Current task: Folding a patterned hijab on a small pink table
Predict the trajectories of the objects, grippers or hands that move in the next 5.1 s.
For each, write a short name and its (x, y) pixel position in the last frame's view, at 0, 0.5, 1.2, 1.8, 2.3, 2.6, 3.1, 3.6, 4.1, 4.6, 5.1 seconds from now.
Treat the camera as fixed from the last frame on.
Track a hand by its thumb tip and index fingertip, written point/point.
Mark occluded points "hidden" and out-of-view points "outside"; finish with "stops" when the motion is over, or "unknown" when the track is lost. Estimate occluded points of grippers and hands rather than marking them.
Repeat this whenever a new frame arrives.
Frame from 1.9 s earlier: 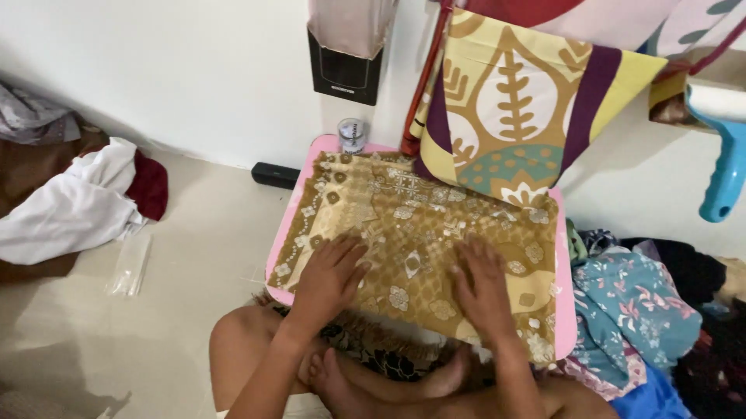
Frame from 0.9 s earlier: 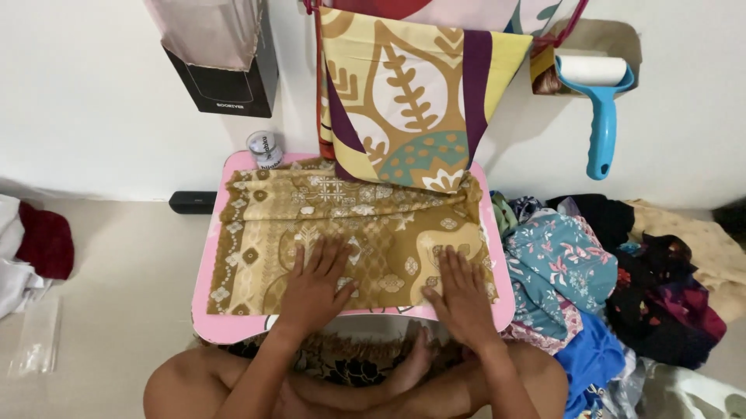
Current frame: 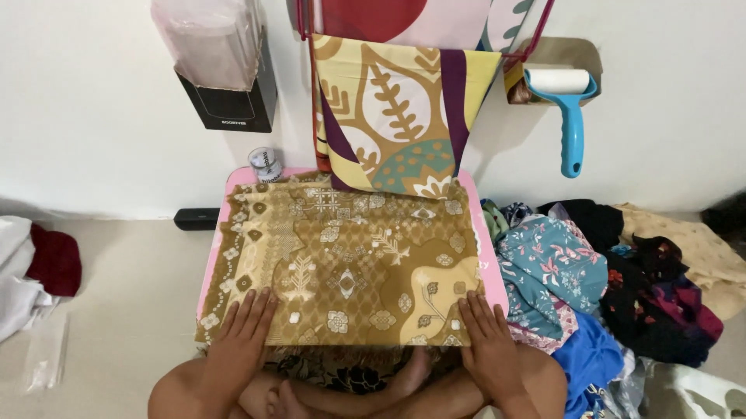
golden-brown patterned hijab: (344, 262) (352, 277) (357, 265) (347, 261) (346, 262) (353, 266) (370, 264) (370, 262) (369, 265) stops
left hand: (262, 335)/(275, 300) (235, 369)/(249, 342) (184, 322)/(184, 316) (225, 259)/(230, 269) (394, 277)/(377, 225) (447, 285)/(451, 276) (454, 266)/(461, 265) (478, 246)/(495, 244) (482, 245)/(484, 245) (472, 248)/(478, 237) (279, 275)/(274, 243)
right hand: (471, 344)/(461, 301) (496, 370)/(474, 324) (525, 312)/(521, 309) (459, 289)/(458, 277) (451, 300)/(459, 305) (452, 312)/(457, 300) (477, 327)/(491, 324) (489, 318)/(496, 322) (497, 323)/(504, 314) (497, 325)/(507, 316) (484, 302)/(496, 281)

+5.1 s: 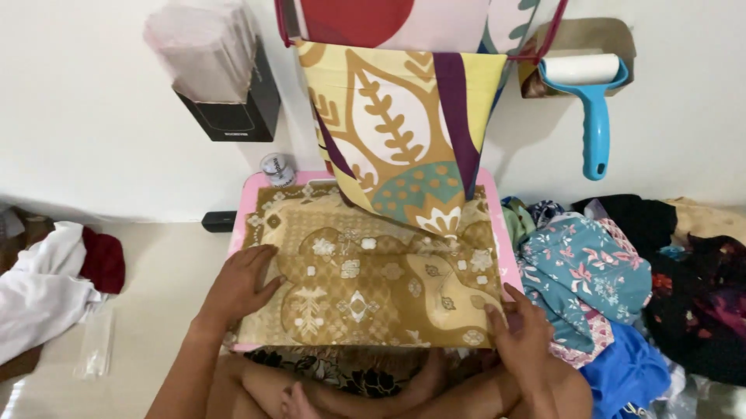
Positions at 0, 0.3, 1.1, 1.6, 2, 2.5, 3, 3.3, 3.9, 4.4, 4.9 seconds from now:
golden-brown patterned hijab: (367, 274) (350, 281) (336, 281) (344, 274) (351, 272) (351, 277) (349, 276) (345, 279) (340, 279) (346, 279) (347, 278)
left hand: (282, 280)/(276, 248) (263, 295)/(253, 263) (220, 272)/(222, 280) (230, 277)/(225, 252) (231, 297)/(213, 263) (215, 311)/(203, 281) (216, 322)/(211, 293) (217, 323)/(210, 296) (218, 298)/(204, 273) (310, 282)/(297, 251) (312, 280)/(299, 251)
right hand: (491, 308)/(506, 286) (479, 305)/(488, 278) (477, 294)/(470, 272) (475, 302)/(478, 277) (475, 307)/(480, 286) (492, 309)/(491, 295) (494, 323)/(488, 312) (485, 320)/(481, 303) (478, 290)/(473, 265) (459, 209)/(462, 192) (453, 198)/(451, 180)

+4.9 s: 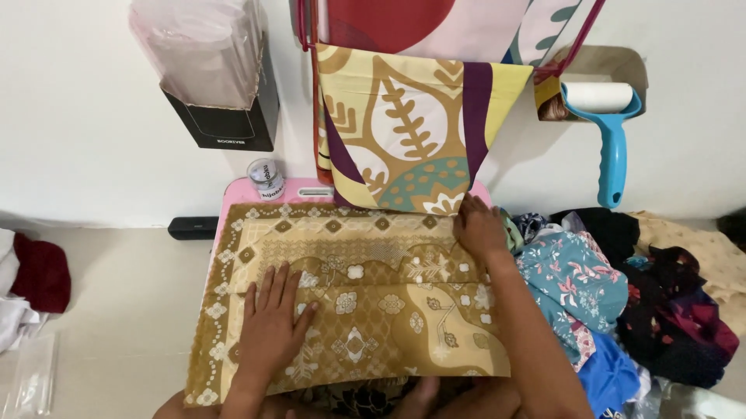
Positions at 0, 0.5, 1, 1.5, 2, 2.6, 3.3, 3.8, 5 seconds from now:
golden-brown patterned hijab: (350, 298) (347, 298) (349, 301) (353, 291) (354, 291) (352, 279) (354, 278) (354, 285) (353, 288)
left hand: (316, 303)/(299, 270) (312, 306)/(298, 271) (314, 303)/(297, 266) (322, 295)/(299, 258) (357, 317)/(346, 279) (335, 299)/(320, 261) (252, 293)/(240, 276) (229, 296)/(230, 288) (227, 303)/(211, 277)
right hand: (458, 216)/(455, 197) (435, 243)/(449, 220) (421, 313)/(435, 275) (450, 297)/(471, 263) (409, 330)/(420, 291) (450, 305)/(463, 267) (460, 287)/(462, 263) (489, 294)/(490, 281) (485, 296)/(484, 256)

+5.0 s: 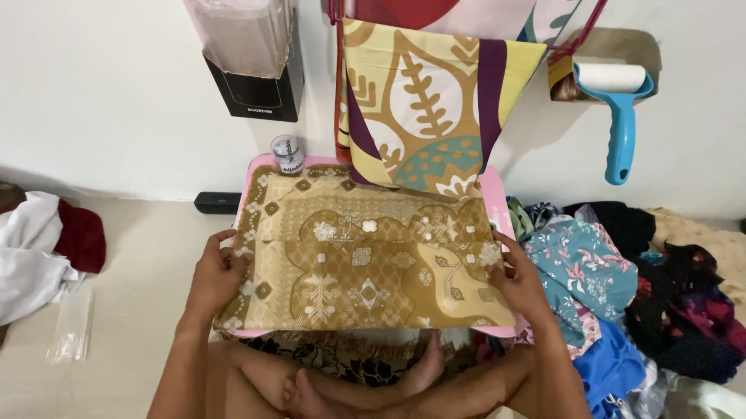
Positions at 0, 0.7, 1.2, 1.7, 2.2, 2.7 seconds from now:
left hand: (250, 260)/(237, 237) (234, 263)/(222, 241) (234, 260)/(222, 240) (355, 285)/(345, 252) (293, 271)/(274, 243) (286, 267)/(266, 234)
right hand: (493, 269)/(495, 231) (494, 275)/(488, 247) (500, 271)/(502, 247) (405, 276)/(418, 247) (455, 274)/(475, 246) (464, 271)/(485, 243)

